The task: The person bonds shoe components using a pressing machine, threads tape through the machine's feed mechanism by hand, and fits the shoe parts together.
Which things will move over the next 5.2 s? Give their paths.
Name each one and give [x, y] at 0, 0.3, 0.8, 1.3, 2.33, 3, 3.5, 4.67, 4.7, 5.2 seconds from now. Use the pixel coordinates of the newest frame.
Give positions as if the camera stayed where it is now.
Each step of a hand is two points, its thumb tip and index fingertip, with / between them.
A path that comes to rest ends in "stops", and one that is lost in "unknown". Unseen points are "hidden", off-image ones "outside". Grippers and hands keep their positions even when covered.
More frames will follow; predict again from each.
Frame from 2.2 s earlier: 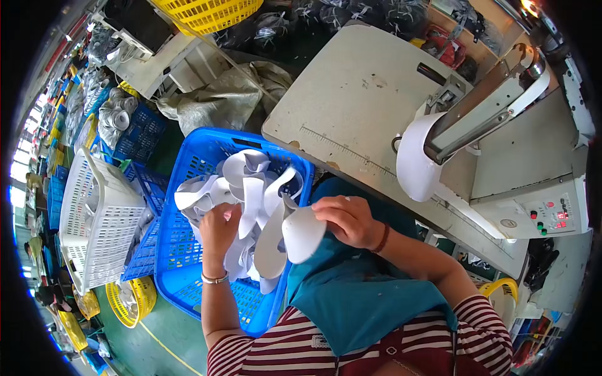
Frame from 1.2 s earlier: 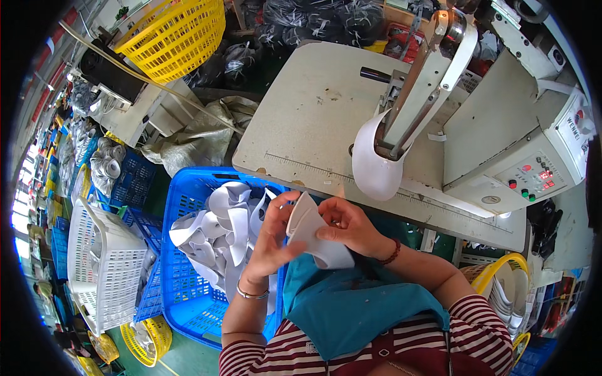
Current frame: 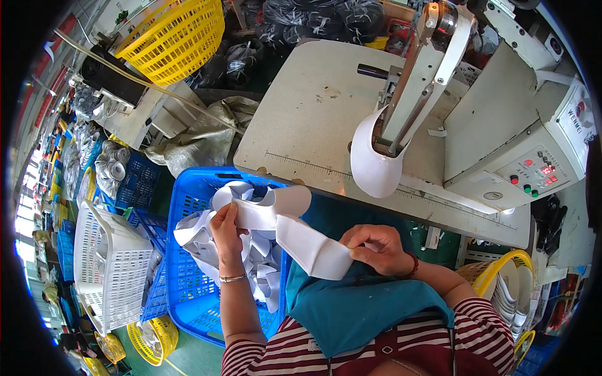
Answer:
white shoe upper: [315, 250] [379, 231] [417, 172] [460, 47] [444, 49] [435, 64] [404, 85] [373, 165] stops
white shoe upper: [268, 209] [241, 221] hidden hidden hidden hidden hidden hidden hidden hidden
left hand: [232, 204]/[239, 204] [227, 216]/[227, 214] [406, 155]/[410, 156] [413, 2]/[415, 13] outside/[412, 10] outside/[409, 14] [359, 16]/[382, 27] [239, 202]/[239, 199] [231, 217]/[231, 216] [239, 212]/[230, 211]
right hand: [351, 256]/[347, 250] [410, 215]/[403, 212] [438, 156]/[427, 148] [474, 40]/[463, 39] [463, 31]/[459, 38] [457, 33]/[454, 37] [408, 40]/[395, 49] [411, 150]/[413, 139] [410, 157]/[413, 145] [387, 209]/[383, 207]

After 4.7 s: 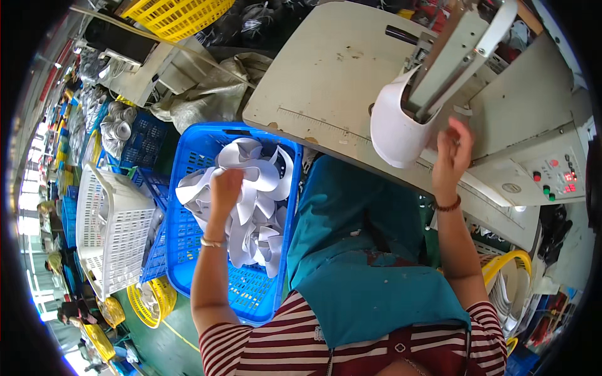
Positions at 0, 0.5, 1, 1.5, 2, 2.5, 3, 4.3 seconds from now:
white shoe upper: hidden [250, 171] [332, 170] [525, 57] [502, 20] [491, 26] [486, 32] [431, 99]
left hand: [242, 174]/[242, 173] [249, 170]/[241, 168] [339, 188]/[325, 142] [472, 21]/[468, 26] outside outside outside [426, 33]/[433, 33]
right hand: [439, 131]/[444, 120] [410, 182]/[406, 179] [341, 187]/[334, 148] [529, 70]/[516, 73] [520, 24]/[506, 17] [517, 19]/[512, 21] [512, 19]/[510, 21] [471, 60]/[454, 59]

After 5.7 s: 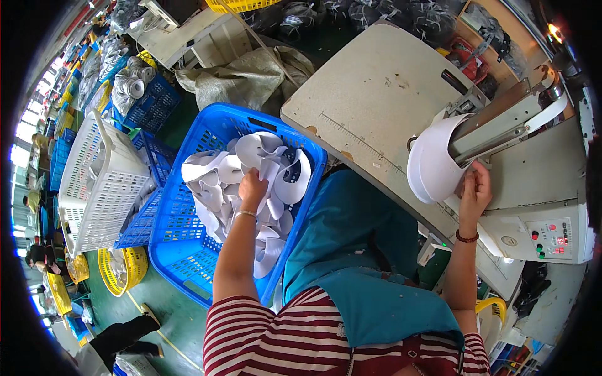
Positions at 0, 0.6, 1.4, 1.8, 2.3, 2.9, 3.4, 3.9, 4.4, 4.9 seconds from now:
white shoe upper: [256, 154] [244, 170] [264, 179] [266, 173] [268, 171] [271, 170] [272, 168] [266, 171] [333, 181] [364, 193]
left hand: [264, 181]/[257, 176] [259, 204]/[255, 208] [282, 205]/[279, 200] [290, 201]/[290, 197] [287, 197]/[285, 192] [285, 195]/[287, 188] [283, 198]/[286, 188] [270, 205]/[273, 197] [327, 230]/[331, 216] [325, 216]/[331, 192]
right hand: [472, 172]/[474, 162] [341, 217]/[335, 201] [291, 196]/[286, 195] [296, 191]/[293, 192] [296, 189]/[293, 190] [295, 186]/[295, 187] [295, 181]/[294, 182] [296, 178]/[296, 173] [385, 165]/[330, 167] [399, 181]/[370, 173]

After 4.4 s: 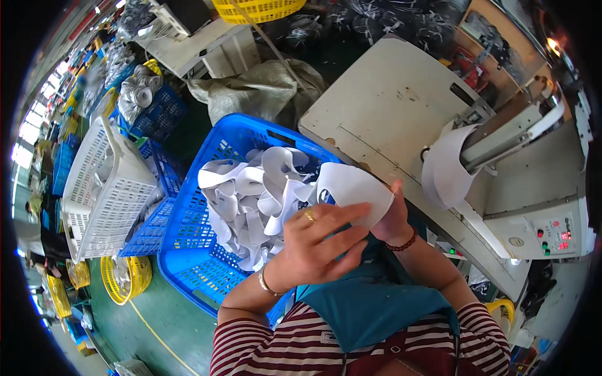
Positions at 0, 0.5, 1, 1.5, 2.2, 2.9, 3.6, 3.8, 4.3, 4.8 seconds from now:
white shoe upper: [356, 193] [386, 204] [399, 206] [468, 225] [502, 207] [549, 121] [538, 116] [537, 116] [534, 116] [517, 129]
white shoe upper: hidden [327, 253] [341, 253] [294, 212] hidden hidden hidden hidden hidden hidden
left hand: [353, 239]/[357, 226] [345, 227]/[348, 203] [352, 236]/[362, 209] [282, 187]/[289, 177] [499, 178]/[493, 190] [533, 65]/[534, 74] [527, 58]/[529, 70] [526, 54]/[527, 70] [526, 55]/[528, 70] [512, 62]/[518, 75]
right hand: [401, 176]/[349, 179] [416, 190]/[390, 183] [426, 186]/[412, 185] [500, 216]/[489, 205] [510, 195]/[498, 194] [561, 118]/[553, 114] [553, 108]/[553, 116] [552, 108]/[552, 116] [551, 106]/[549, 108] [535, 107]/[528, 98]

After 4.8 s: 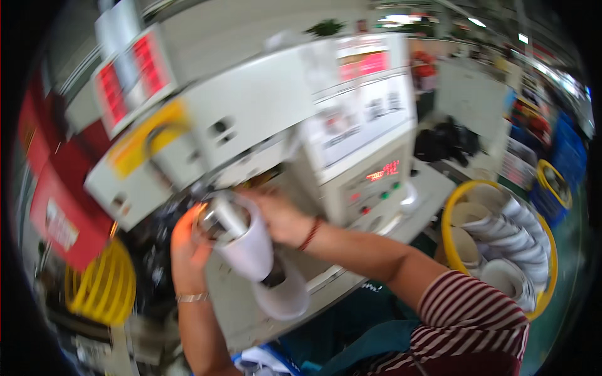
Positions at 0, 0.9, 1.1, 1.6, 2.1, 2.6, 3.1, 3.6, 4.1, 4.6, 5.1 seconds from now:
white shoe upper: [243, 239] [278, 289] [277, 290] [279, 290] [280, 282] [280, 296] stops
white shoe upper: hidden hidden hidden hidden hidden [245, 373] [252, 363] [279, 350] [260, 305] [224, 240] [220, 230]
left hand: [196, 205]/[209, 201] [231, 247]/[236, 247] [236, 255]/[241, 257] [240, 278]/[252, 266] [263, 293]/[248, 279] [261, 365]/[257, 362] [255, 363]/[254, 364] [267, 342]/[264, 343] [270, 320]/[260, 287] [185, 238]/[183, 242] [178, 223]/[181, 221]
right hand: [238, 191]/[232, 193] [263, 242]/[265, 245] [272, 251]/[273, 251] [274, 250]/[272, 249] [288, 238]/[286, 236] [291, 244]/[285, 240] [303, 256]/[297, 253] [283, 345]/[272, 333] [281, 292]/[274, 282] [243, 199]/[241, 202] [234, 185]/[233, 189]

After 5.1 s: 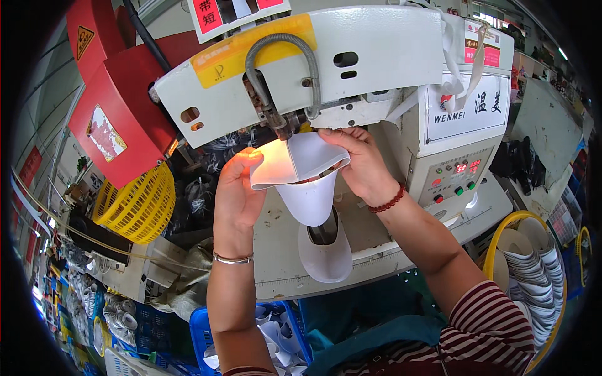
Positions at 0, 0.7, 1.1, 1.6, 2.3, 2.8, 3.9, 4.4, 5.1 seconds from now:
white shoe upper: [301, 173] [302, 174] [304, 178] [305, 195] [322, 248] [324, 251] [330, 251] [326, 253] [330, 249]
left hand: [253, 154]/[257, 154] [254, 148]/[265, 145] [253, 145]/[267, 145] [262, 155]/[277, 146] [293, 216]/[295, 207] [294, 215]/[299, 212] [311, 247]/[300, 231] [277, 335]/[262, 329] [282, 320]/[272, 318]
right hand: [326, 132]/[324, 135] [326, 129]/[326, 133] [328, 131]/[323, 133] [321, 139]/[317, 150] [332, 193]/[333, 198] [339, 205]/[336, 208] [338, 209]/[334, 206] [341, 221]/[339, 214] [347, 218]/[345, 212]

